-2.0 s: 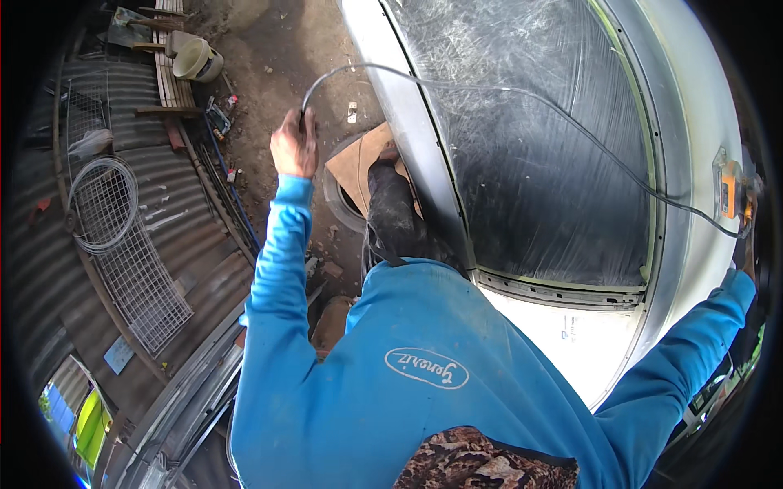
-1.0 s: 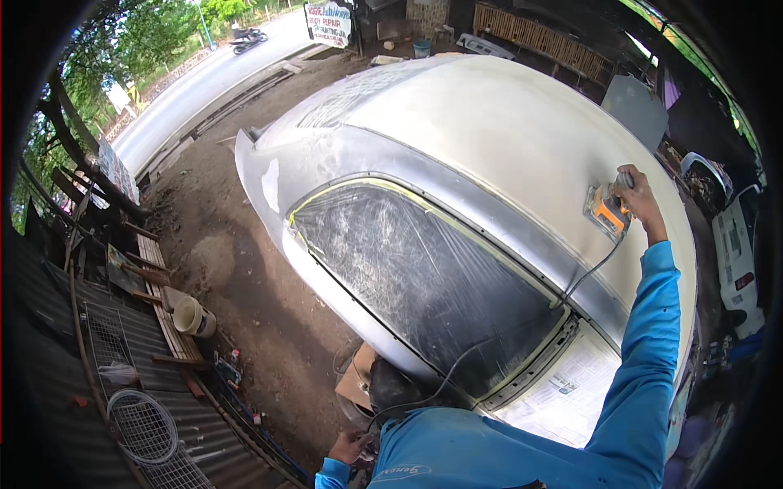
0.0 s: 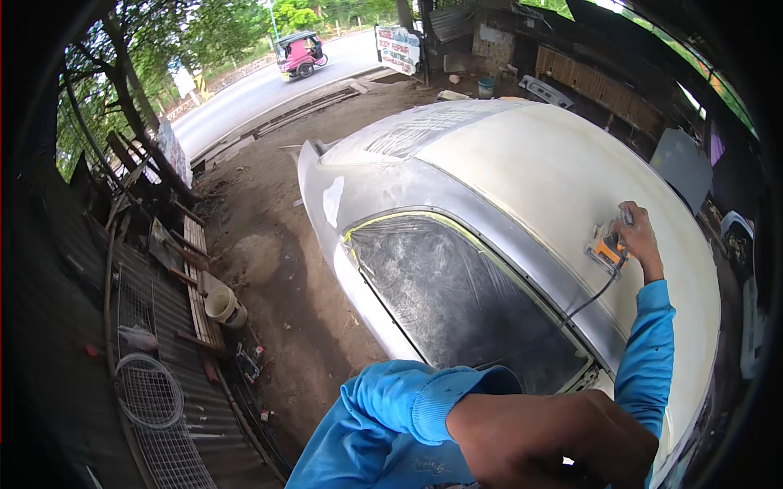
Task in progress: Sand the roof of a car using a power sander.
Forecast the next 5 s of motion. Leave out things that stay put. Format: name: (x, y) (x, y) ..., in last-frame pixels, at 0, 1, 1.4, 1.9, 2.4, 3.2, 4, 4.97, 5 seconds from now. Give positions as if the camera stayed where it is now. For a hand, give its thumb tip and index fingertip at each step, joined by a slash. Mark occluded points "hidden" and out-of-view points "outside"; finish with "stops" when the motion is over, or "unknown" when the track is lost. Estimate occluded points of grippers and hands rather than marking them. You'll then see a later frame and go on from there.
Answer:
orange and grey power sander: (611, 244) (646, 271) (606, 220) (598, 219) (626, 178) (586, 223) (614, 174) (604, 196) (606, 194)
black power cord: (569, 318) (584, 351) (546, 283) (528, 245) (541, 245) (562, 245) (486, 307) (559, 155) (561, 154)
left hand: outside (617, 408)/(614, 426) (609, 224)/(624, 185) (602, 212)/(617, 192) (637, 172)/(640, 156) (575, 214)/(601, 201) (625, 166)/(630, 155) (621, 192)/(622, 177) (624, 189)/(624, 174)
right hand: (618, 228)/(622, 208) (656, 257)/(663, 244) (614, 196)/(617, 191) (672, 310)/(678, 298) (664, 311)/(673, 297) (659, 309)/(670, 297) (658, 311)/(668, 300) (661, 319)/(667, 311) (661, 319)/(666, 310)

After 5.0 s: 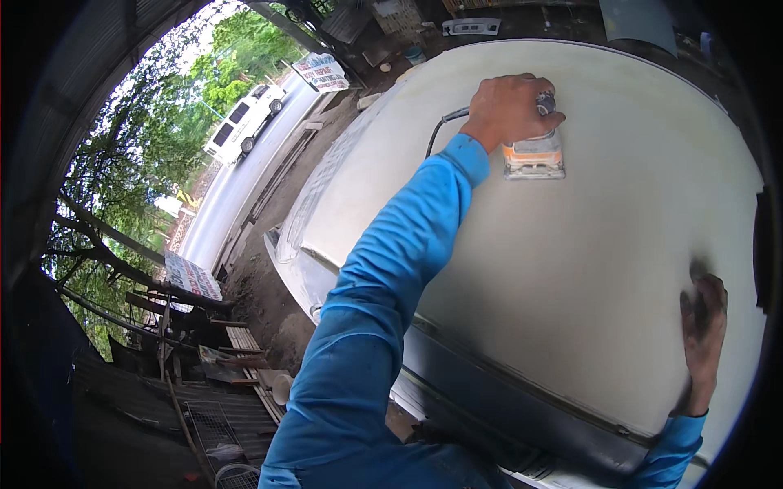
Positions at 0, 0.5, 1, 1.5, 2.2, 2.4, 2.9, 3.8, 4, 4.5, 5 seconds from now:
orange and grey power sander: (535, 147) (562, 98) (525, 249) (566, 193) (590, 123) (574, 210) (572, 265) (589, 167) (562, 259) (564, 186) (580, 105)
black power cord: (432, 141) (465, 115) (389, 241) (447, 177) (483, 126) (446, 197) (439, 240) (480, 140) (447, 384) (433, 363) (496, 81)
left hand: (558, 122)/(548, 96) (577, 71)/(560, 50) (548, 228)/(549, 188) (594, 167)/(586, 134) (607, 98)/(592, 76) (605, 183)/(598, 148) (600, 236)/(601, 197) (610, 139)/(602, 110) (560, 248)/(576, 209) (576, 159)/(577, 129) (597, 81)/(581, 57)
right hand: (692, 302)/(699, 283) (695, 301)/(702, 277) (703, 278)/(706, 259) (701, 287)/(707, 265) (698, 288)/(704, 266) (700, 284)/(705, 263) (699, 286)/(705, 265) (686, 292)/(700, 271) stops

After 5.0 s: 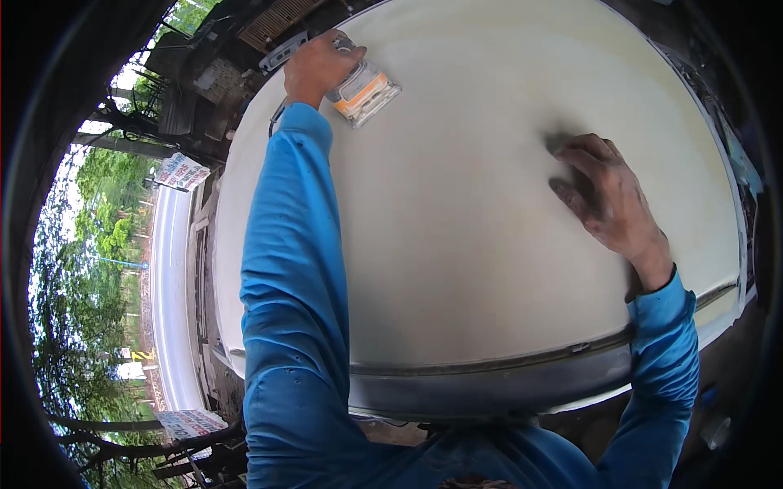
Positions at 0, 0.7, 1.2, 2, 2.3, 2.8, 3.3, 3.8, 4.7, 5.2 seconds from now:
orange and grey power sander: (360, 86) (329, 342) (295, 190) (321, 278) (413, 251) (421, 306) (404, 265) (406, 233) (316, 290) (498, 282)
black power cord: (272, 125) (323, 438) (224, 250) (234, 337) (281, 308) (289, 362) (345, 415) (373, 429) (341, 419) (412, 438)
left hand: (360, 52)/(338, 40) (332, 339)/(310, 310) (282, 154)/(268, 140) (314, 257)/(296, 228) (404, 209)/(384, 171) (409, 274)/(396, 235) (390, 231)/(375, 185) (407, 190)/(376, 149) (290, 260)/(284, 234) (526, 282)/(488, 235)
right hand: (570, 187)/(570, 155) (398, 259)/(391, 209) (360, 108)/(374, 77) (426, 396)/(415, 349) outside unknown

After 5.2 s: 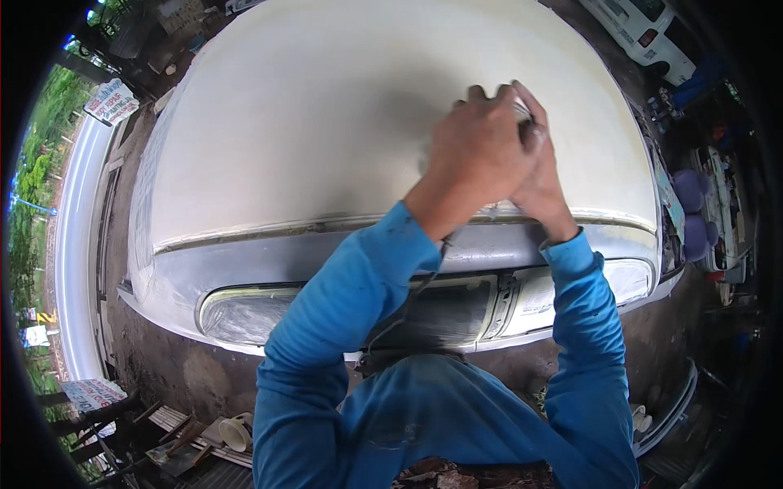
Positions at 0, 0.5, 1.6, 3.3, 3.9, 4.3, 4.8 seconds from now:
orange and grey power sander: (508, 134) (502, 163) (501, 22) (530, 140) (476, 12) (485, 30) (576, 175)
black power cord: (404, 312) (496, 280) (540, 157) (515, 271) (488, 165) (489, 194) (536, 301)
left hand: (530, 132)/(502, 105) (585, 158)/(568, 120) (315, 96)/(308, 87) (304, 116)/(300, 99) (300, 120)/(298, 102) (298, 119)/(297, 101) (305, 120)/(301, 101)
right hand: (478, 174)/(515, 88) (532, 176)/(560, 145) (503, 16)/(509, 12) (525, 171)/(550, 119) (469, 9)/(480, 1) (476, 31)/(490, 21) (561, 175)/(584, 146)

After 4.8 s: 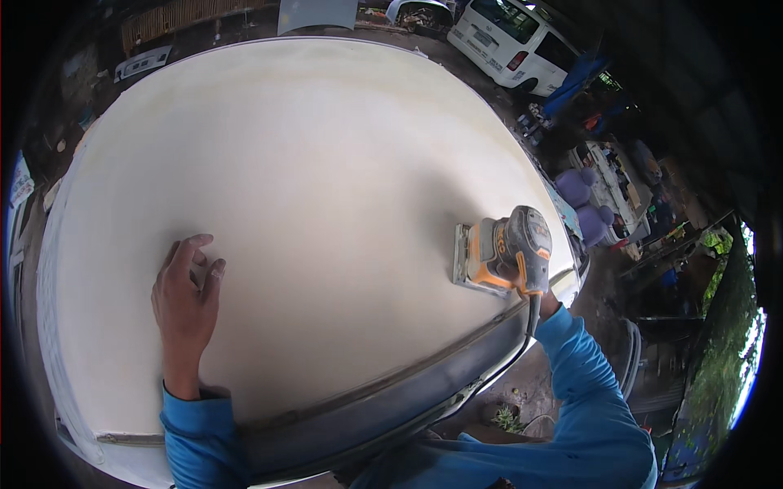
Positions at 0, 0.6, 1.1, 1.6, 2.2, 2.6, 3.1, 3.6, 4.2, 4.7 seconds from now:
orange and grey power sander: (503, 253) (400, 83) (520, 234) (455, 138) (383, 87) (475, 241) (422, 144) (368, 85) (475, 328) (338, 102)
black power cord: (495, 377) (444, 256) (513, 356) (490, 295) (455, 224) (501, 357) (467, 294) (425, 251) (502, 438) (402, 297)
left hand: (215, 268)/(206, 241) (211, 271)/(204, 244) (219, 269)/(209, 243) (221, 269)/(212, 241) (240, 250)/(228, 230) (243, 255)/(231, 236) (245, 264)/(231, 241) (236, 270)/(223, 246) (231, 277)/(219, 252) (233, 286)/(218, 257)
right hand: (491, 259)/(505, 220) (395, 79)/(401, 75) (513, 242)/(520, 219) (451, 140)/(463, 127) (383, 84)/(390, 76) (472, 225)/(466, 194) (430, 146)/(429, 129) (375, 86)/(388, 79) (460, 350)/(470, 286) (327, 105)/(336, 90)

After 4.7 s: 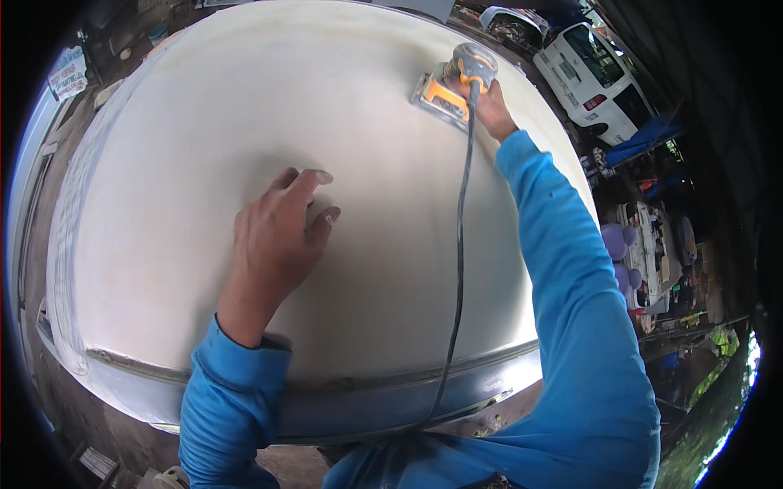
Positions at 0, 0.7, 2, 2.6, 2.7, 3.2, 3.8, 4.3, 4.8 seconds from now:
orange and grey power sander: (456, 86) (407, 207) (343, 50) (358, 33) (339, 27) (357, 5) (333, 13) (354, 21) (349, 22)
black power cord: (459, 281) (386, 394) (275, 204) (239, 181) (223, 179) (239, 210) hidden hidden hidden
left hand: (326, 214)/(323, 180) (325, 199)/(301, 142) (363, 25)/(358, 15) outside outside outside outside (374, 2)/outside (366, 1)/outside
right hand: (448, 84)/(455, 74) (384, 241)/(401, 167) (488, 327)/(495, 292) (498, 334)/(501, 308) (499, 326)/(502, 299) (505, 250)/(506, 216) (510, 258)/(511, 231) (505, 274)/(508, 245) (503, 274)/(504, 245)

